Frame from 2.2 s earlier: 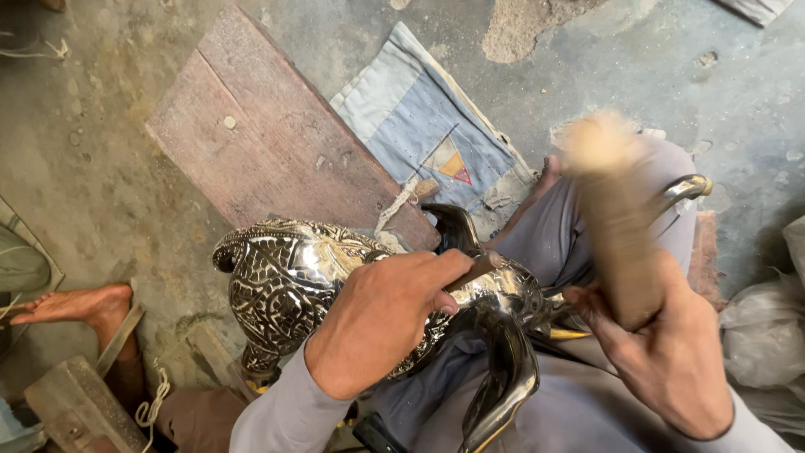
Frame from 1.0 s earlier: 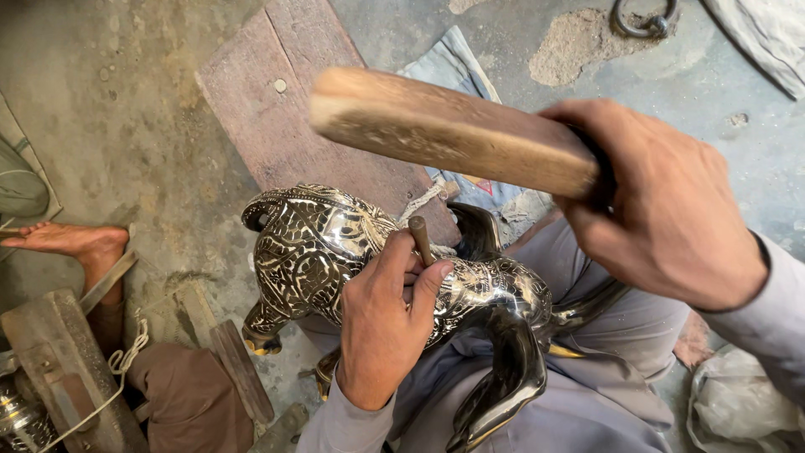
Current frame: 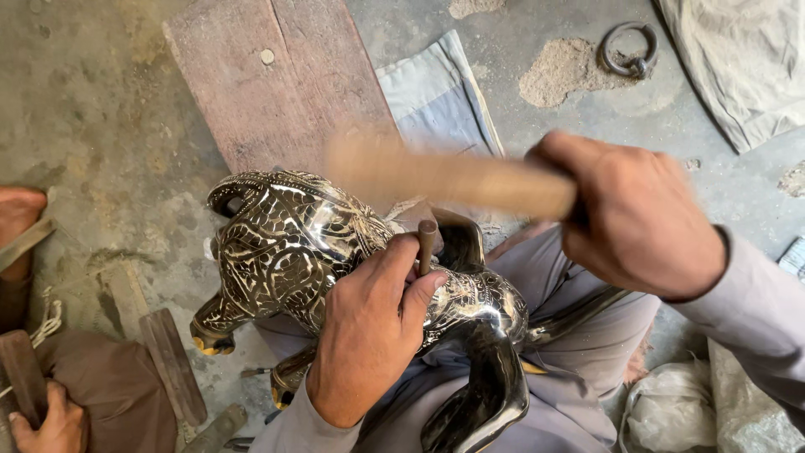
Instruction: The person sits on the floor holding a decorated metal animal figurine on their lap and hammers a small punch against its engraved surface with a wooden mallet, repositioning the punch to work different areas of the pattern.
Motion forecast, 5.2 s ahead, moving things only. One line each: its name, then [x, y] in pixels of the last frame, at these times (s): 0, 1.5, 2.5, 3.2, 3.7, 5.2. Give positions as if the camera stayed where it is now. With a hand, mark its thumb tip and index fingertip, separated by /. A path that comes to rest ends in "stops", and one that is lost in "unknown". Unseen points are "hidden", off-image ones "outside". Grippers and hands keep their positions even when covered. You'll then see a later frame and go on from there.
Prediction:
wooden mallet: [465, 179] [491, 200] [574, 219] [517, 250] [504, 262] [699, 229]
small metal punch: [426, 247] [429, 248] [424, 307] [428, 305] [427, 311] [475, 300]
engraved metal elephant figurine: [352, 252] [352, 249] [338, 295] [340, 292] [337, 289] [350, 283]
left hand: [442, 274]/[425, 243] [437, 268]/[423, 233] [431, 334]/[422, 294] [434, 329]/[429, 291] [434, 331]/[427, 296] [462, 327]/[476, 288]
right hand: [573, 205]/[546, 168] [591, 211]/[581, 177] [611, 284]/[628, 237] [595, 292]/[588, 246] [601, 295]/[593, 251] [617, 323]/[637, 285]

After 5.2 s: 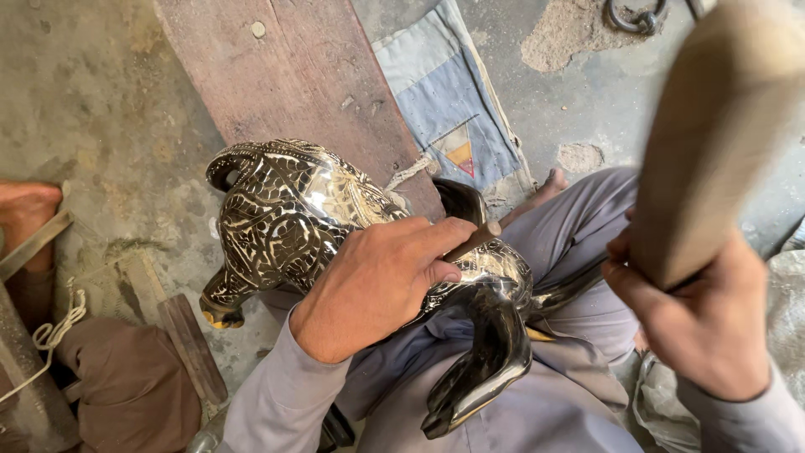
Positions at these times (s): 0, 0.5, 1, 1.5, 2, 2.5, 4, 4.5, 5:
wooden mallet: [704, 157] [596, 189] [394, 203] [455, 215] [395, 232] [389, 186] [664, 195] [492, 275] [513, 286]
small metal punch: [472, 242] [404, 249] hidden hidden hidden [416, 258] [410, 293] hidden hidden
engraved metal elephant figurine: [346, 229] [351, 230] [345, 281] [337, 192] [329, 177] [337, 263] [384, 236] [334, 202] [349, 241]
left hand: [459, 269]/[472, 230] [436, 261]/[416, 251] [442, 269]/[421, 260] [439, 268]/[422, 258] [437, 266]/[424, 253] [440, 265]/[420, 262] [449, 282]/[418, 273] [444, 285]/[426, 284] [449, 286]/[432, 273]
right hand: [620, 263]/[641, 223] [633, 246]/[653, 197] [579, 231]/[556, 158] [574, 210]/[555, 169] [566, 218]/[557, 176] [589, 226]/[570, 154] [674, 266]/[714, 200] [685, 264]/[614, 167] [684, 257]/[590, 179]

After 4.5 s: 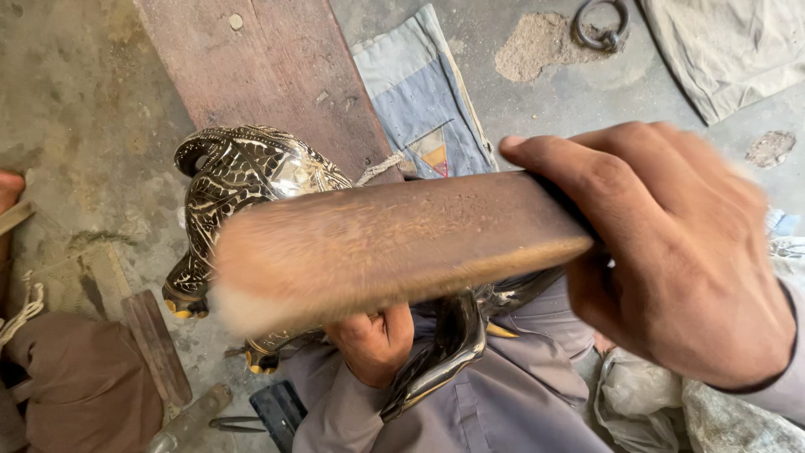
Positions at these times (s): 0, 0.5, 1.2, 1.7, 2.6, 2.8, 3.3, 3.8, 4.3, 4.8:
wooden mallet: [421, 243] [434, 249] [389, 260] [402, 308] [460, 262] [487, 235] [392, 269] [425, 272] [431, 270] [433, 304]
engraved metal elephant figurine: [289, 182] [303, 223] [275, 167] [291, 209] [311, 240] [300, 240] [300, 198] [317, 235] [313, 237] [312, 241]
left hand: [397, 270]/[379, 267] [401, 269]/[384, 257] [409, 275]/[391, 265] [412, 284]/[397, 256] [398, 280]/[370, 258] [387, 288]/[349, 275] [396, 289]/[388, 274] [398, 288]/[384, 274] [396, 288]/[373, 265] [392, 289]/[373, 268]
right hand: [595, 235]/[523, 137] [585, 222]/[490, 139] [561, 241]/[482, 144] [584, 258]/[515, 174] [609, 260]/[507, 172] [655, 248]/[577, 145] [550, 244]/[477, 163] [543, 239]/[484, 174] [568, 249]/[500, 179] [553, 256]/[515, 202]

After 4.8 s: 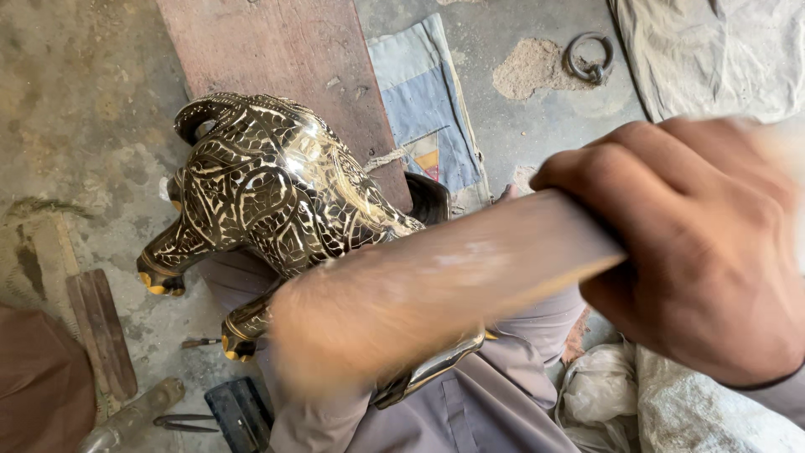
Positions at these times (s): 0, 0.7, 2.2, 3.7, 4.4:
wooden mallet: [459, 274] [489, 266] [546, 73] [518, 101] [566, 113]
small metal punch: hidden hidden [450, 156] [448, 157] [463, 170]
engraved metal elephant figurine: [321, 214] [327, 215] [360, 171] [340, 179] [339, 187]
left hand: [396, 271]/[381, 247] [370, 281]/[350, 260] [463, 173]/[449, 155] [460, 177]/[450, 150] [466, 192]/[459, 164]
right hand: [579, 235]/[556, 178] [621, 276]/[597, 187] [577, 163]/[600, 95] [582, 168]/[573, 136] [581, 209]/[603, 155]

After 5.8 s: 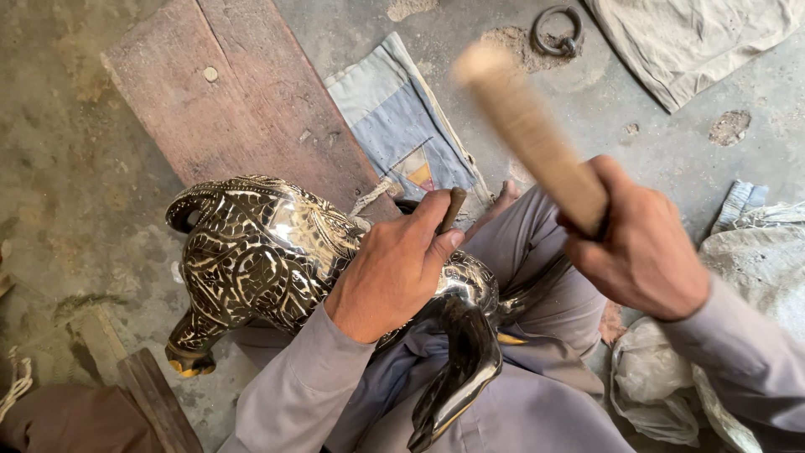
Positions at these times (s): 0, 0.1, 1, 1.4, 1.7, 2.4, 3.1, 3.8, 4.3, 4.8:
wooden mallet: [538, 141] [516, 179] [583, 132] [567, 160] [549, 147] [524, 160] [545, 225] [552, 293] [420, 372] [359, 296]
small metal punch: [450, 210] [451, 211] [455, 211] [446, 235] [447, 243] [449, 244] [446, 251] outside outside outside
engraved metal elephant figurine: [327, 258] [327, 256] [325, 258] [328, 262] [332, 265] [327, 265] [331, 268] [322, 308] [322, 308] [295, 283]
left hand: [459, 230]/[452, 198] [459, 231]/[454, 199] [461, 233]/[452, 198] [464, 253]/[446, 227] [462, 259]/[447, 233] [460, 260]/[446, 234] [458, 270]/[444, 237] outside outside outside/[212, 452]
right hand: [582, 228]/[581, 186] [585, 232]/[581, 189] [594, 233]/[598, 185] [619, 237]/[617, 182] [609, 233]/[609, 176] [594, 238]/[587, 193] [628, 257]/[617, 215] [601, 292]/[591, 284] [444, 346]/[396, 344] [388, 288]/[374, 282]

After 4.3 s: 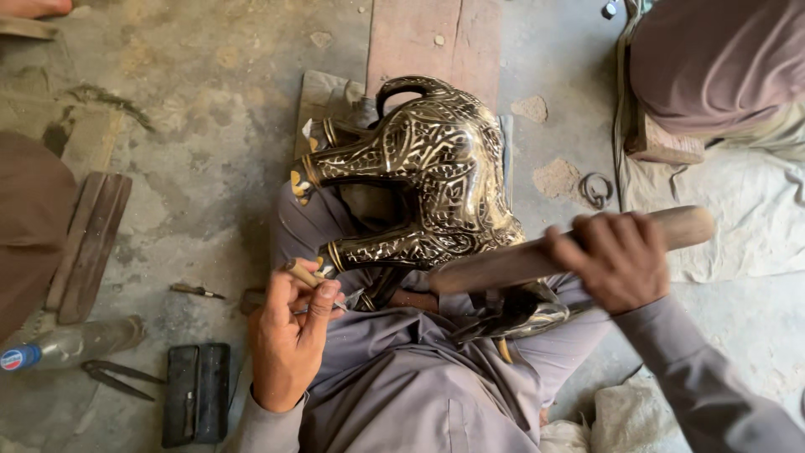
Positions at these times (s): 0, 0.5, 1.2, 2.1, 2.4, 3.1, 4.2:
wooden mallet: [547, 255] [534, 189] [512, 148] [405, 171] [418, 171] [413, 168] [357, 193]
small metal punch: [312, 281] [345, 237] [390, 223] hidden hidden hidden hidden
engraved metal elephant figurine: [453, 195] [454, 172] [474, 197] [470, 157] [478, 180] [472, 164] [465, 165]
left hand: [328, 286]/[318, 272] [364, 246]/[350, 224] [414, 217]/[394, 206] [418, 232]/[407, 211] [426, 240]/[416, 218] [420, 230]/[413, 212] [402, 230]/[396, 218]
right hand: [580, 242]/[559, 220] [573, 187]/[577, 175] [587, 132]/[549, 101] [504, 127]/[446, 106] [499, 136]/[437, 114] [496, 134]/[465, 112] [453, 138]/[432, 114]

